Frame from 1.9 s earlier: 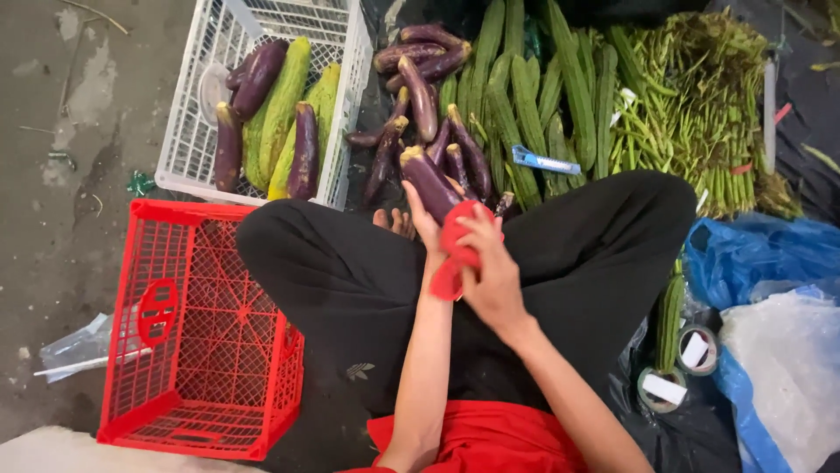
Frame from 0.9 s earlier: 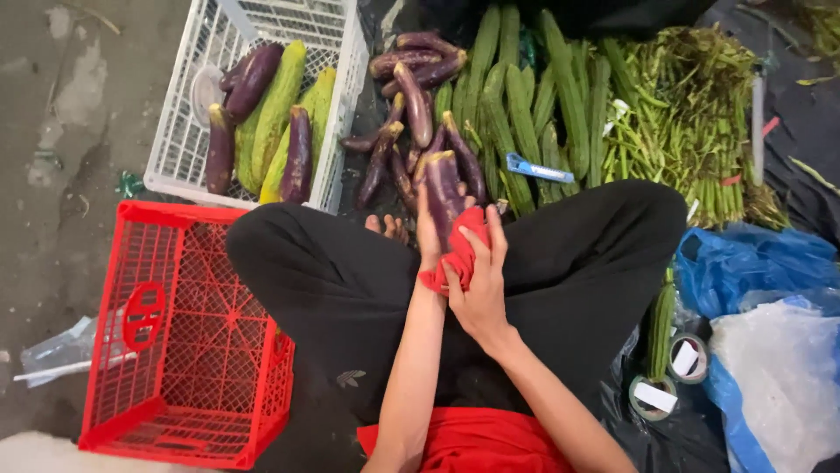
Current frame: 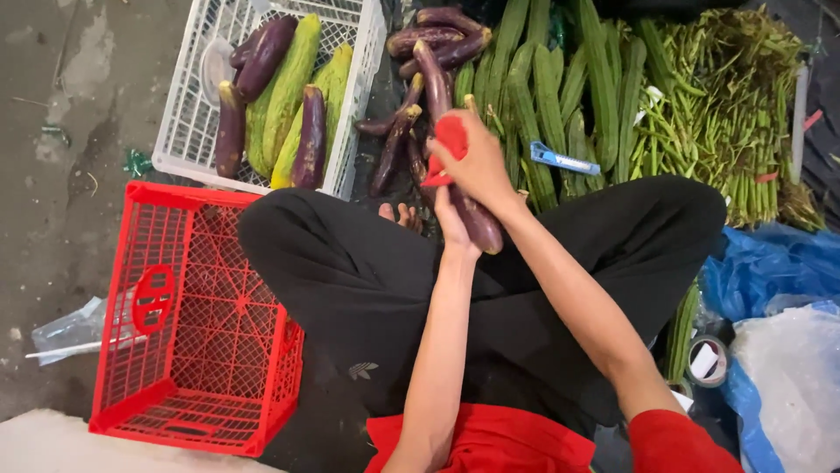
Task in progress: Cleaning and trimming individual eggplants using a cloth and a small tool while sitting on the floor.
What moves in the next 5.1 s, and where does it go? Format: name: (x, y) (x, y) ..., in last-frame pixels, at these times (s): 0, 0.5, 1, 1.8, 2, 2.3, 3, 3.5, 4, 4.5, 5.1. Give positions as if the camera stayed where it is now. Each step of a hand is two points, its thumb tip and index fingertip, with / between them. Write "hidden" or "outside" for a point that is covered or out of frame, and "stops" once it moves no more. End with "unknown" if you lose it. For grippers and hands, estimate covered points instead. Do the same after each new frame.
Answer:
red cloth: (448, 145) (433, 167) (415, 172) (476, 225) (478, 226) (481, 226) (484, 221) (497, 229) (482, 216) (502, 212) (495, 203)
thick purple eggplant: (472, 208) (471, 209) (463, 202) (456, 178) (455, 176) (442, 180) (442, 187) (451, 173) (450, 176) (490, 180) (463, 200)
left hand: (445, 169)/(467, 161) (421, 186)/(445, 172) (416, 189)/(443, 173) (431, 161)/(454, 156) (427, 166)/(458, 158) (417, 170)/(447, 157) (412, 171)/(442, 162) (419, 163)/(462, 141) (422, 180)/(456, 170) (459, 169)/(485, 176) (434, 181)/(449, 168)
right hand: (427, 147)/(441, 117) (423, 179)/(420, 132) (414, 192)/(405, 146) (454, 237)/(481, 188) (451, 236)/(482, 186) (462, 242)/(476, 189) (482, 238)/(503, 166) (487, 226)/(509, 195) (445, 246)/(468, 211) (483, 211)/(495, 195) (486, 195)/(488, 170)

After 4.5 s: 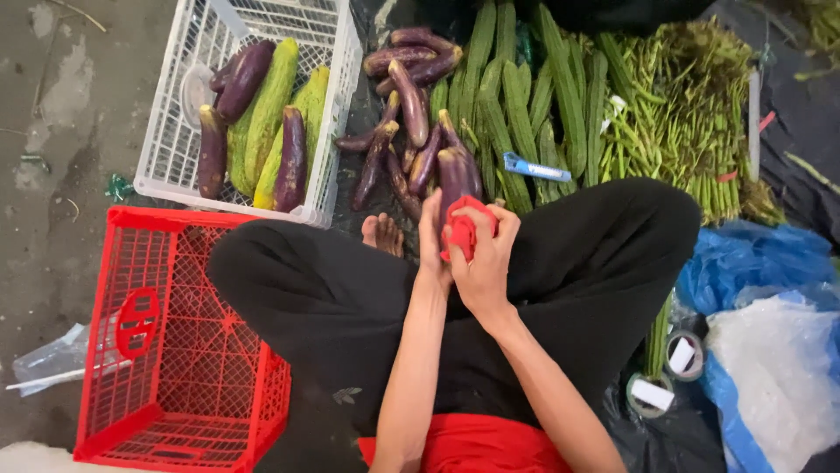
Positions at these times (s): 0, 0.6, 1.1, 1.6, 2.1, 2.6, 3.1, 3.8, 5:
red cloth: (465, 227) (456, 219) (457, 252) (437, 189) (452, 259) (493, 196) (511, 213) (450, 234) (442, 238)
thick purple eggplant: (457, 194) (431, 215) (423, 208) (426, 211) (411, 210) (433, 214) (460, 226) (380, 158) (220, 158)
left hand: (425, 186)/(452, 191) (401, 199)/(416, 186) (396, 190)/(422, 163) (399, 198)/(431, 183) (381, 203)/(402, 172) (465, 224)/(428, 201) (508, 232)/(469, 213) (377, 188)/(373, 152) (401, 175)/(396, 145)
right hand: (446, 227)/(456, 211) (446, 212)/(447, 188) (441, 249)/(451, 220) (436, 193)/(432, 157) (428, 274)/(449, 243) (481, 208)/(485, 183) (509, 197)/(488, 217) (436, 233)/(454, 247) (429, 248)/(442, 233)

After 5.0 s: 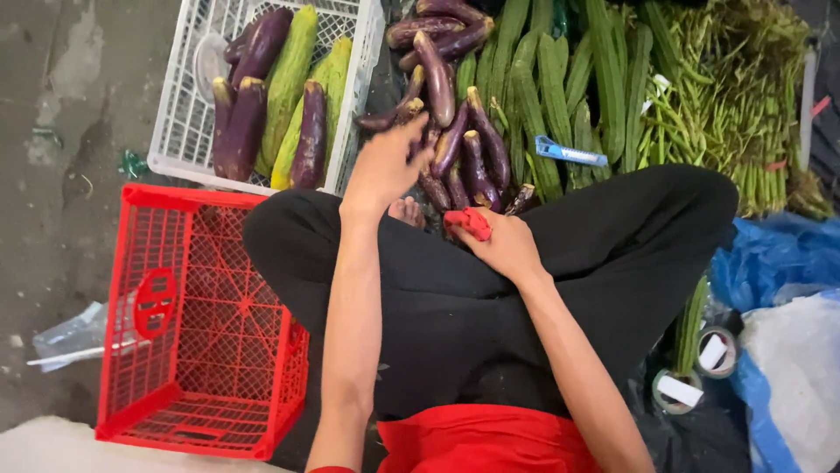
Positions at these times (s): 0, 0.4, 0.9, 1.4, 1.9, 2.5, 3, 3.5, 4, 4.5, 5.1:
red cloth: (467, 223) (475, 227) (507, 202) (510, 206) (545, 180) (503, 187) (504, 182) (509, 172) (544, 159) (536, 156) (525, 150)
long dark eggplant: (438, 194) (438, 194) (438, 194) (438, 194) (438, 194) (438, 194) (480, 230) (496, 229) (555, 224) (494, 199) (567, 244)
dark purple eggplant: (518, 202) (518, 202) (527, 189) (539, 171) (556, 145) (531, 128) (518, 119) stops
left hand: (429, 155)/(425, 124) (448, 169)/(438, 146) (446, 176)/(438, 160) (442, 179)/(435, 161) (449, 173)/(439, 165) (442, 183)/(429, 184) (450, 210)/(482, 189) (470, 214)/(482, 216) (488, 189)/(472, 172) (458, 122)/(465, 123) (489, 148)/(483, 130)
right hand: (453, 233)/(467, 218) (461, 235)/(472, 222) (496, 201)/(520, 202) (498, 200)/(514, 196) (540, 164)/(563, 131) (509, 175)/(502, 134) (504, 186)/(487, 157) (516, 165)/(501, 151) (573, 151)/(566, 141) (572, 137)/(568, 134) (537, 147)/(551, 133)

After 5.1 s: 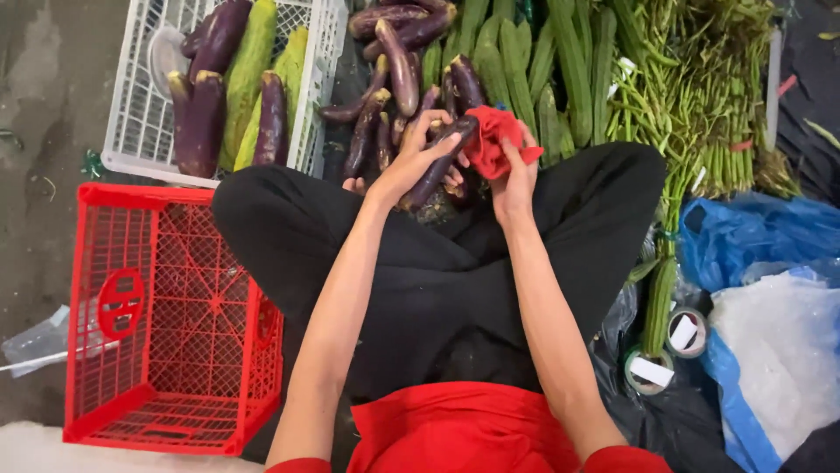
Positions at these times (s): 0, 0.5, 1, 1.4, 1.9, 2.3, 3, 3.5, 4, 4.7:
red cloth: (495, 141) (496, 154) (482, 172) (490, 170) (505, 163) (510, 153) (529, 170) (507, 157) (508, 159) (517, 179)
long dark eggplant: (438, 164) (442, 176) (452, 174) (448, 175) (459, 166) (472, 152) (495, 171) (476, 147) (482, 151) (499, 167)
left hand: (457, 137)/(452, 121) (448, 162)/(468, 130) (463, 189)/(459, 154) (463, 174)/(464, 151) (477, 168)/(451, 150) (460, 180)/(451, 145) (469, 200)/(481, 160) (461, 175)/(456, 137) (457, 186)/(459, 146) (475, 191)/(488, 157)
right hand: (505, 136)/(519, 124) (502, 157)/(512, 132) (501, 138)/(478, 132) (498, 155)/(478, 134) (487, 149)/(507, 141) (513, 143)/(534, 118) (526, 151)/(527, 142) (517, 137)/(503, 120) (484, 154)/(503, 122) (511, 171)/(529, 145)

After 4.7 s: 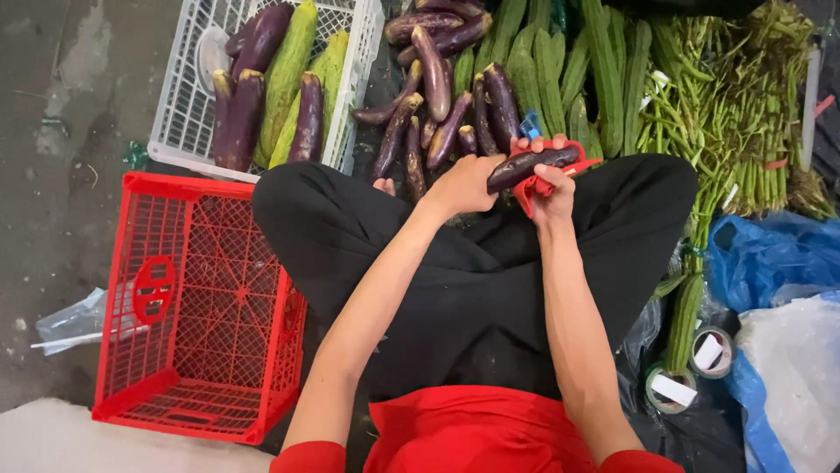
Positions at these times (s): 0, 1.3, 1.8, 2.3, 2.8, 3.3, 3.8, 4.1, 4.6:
red cloth: (542, 180) (540, 154) (546, 160) (552, 172) (499, 191) (477, 215) (494, 178) (488, 193) (487, 208)
long dark eggplant: (525, 167) (516, 143) (520, 153) (520, 162) (467, 154) (477, 184) (476, 163) (465, 172) (463, 187)
left hand: (496, 190)/(511, 158) (474, 173)/(485, 143) (491, 187)/(497, 157) (523, 182)/(523, 147) (474, 138)/(469, 137) (502, 160)/(486, 161) (488, 149)/(487, 140) (475, 154)/(497, 131) (485, 147)/(491, 141)
right hand: (537, 171)/(557, 146) (501, 159)/(537, 121) (517, 148)/(535, 133) (576, 148)/(554, 131) (492, 207)/(489, 157) (459, 241)/(454, 194) (462, 197)/(475, 181) (477, 214)/(476, 191) (460, 224)/(451, 199)

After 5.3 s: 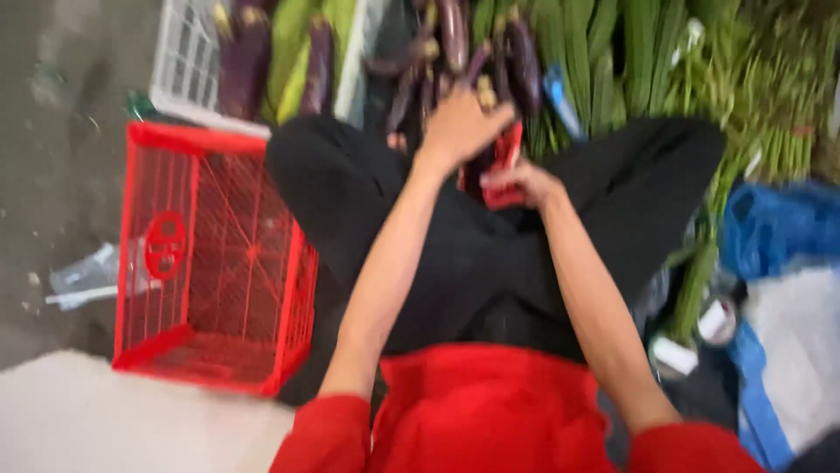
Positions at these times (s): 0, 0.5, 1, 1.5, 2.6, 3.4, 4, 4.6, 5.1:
red cloth: (504, 171) (512, 149) (534, 119) (509, 133) (547, 126) (510, 149) (524, 132) (518, 138) (486, 153)
long dark eggplant: (479, 151) (494, 139) (508, 143) (494, 130) (522, 89) (505, 114) (482, 109) (467, 87) (460, 91)
left hand: (519, 109)/(485, 110) (513, 117)/(499, 113) (527, 136)/(528, 103) (534, 106)/(507, 103) (474, 86)/(504, 68) (510, 127)/(500, 115) (478, 97)/(492, 89) (462, 91)/(483, 37) (454, 80)/(475, 38)
right hand: (492, 188)/(491, 174) (477, 157)/(508, 107) (487, 139)/(512, 100) (490, 142)/(510, 95) (527, 129)/(572, 87) (490, 158)/(504, 124) (505, 147)/(535, 99) (508, 158)/(527, 107) (462, 191)/(476, 137)

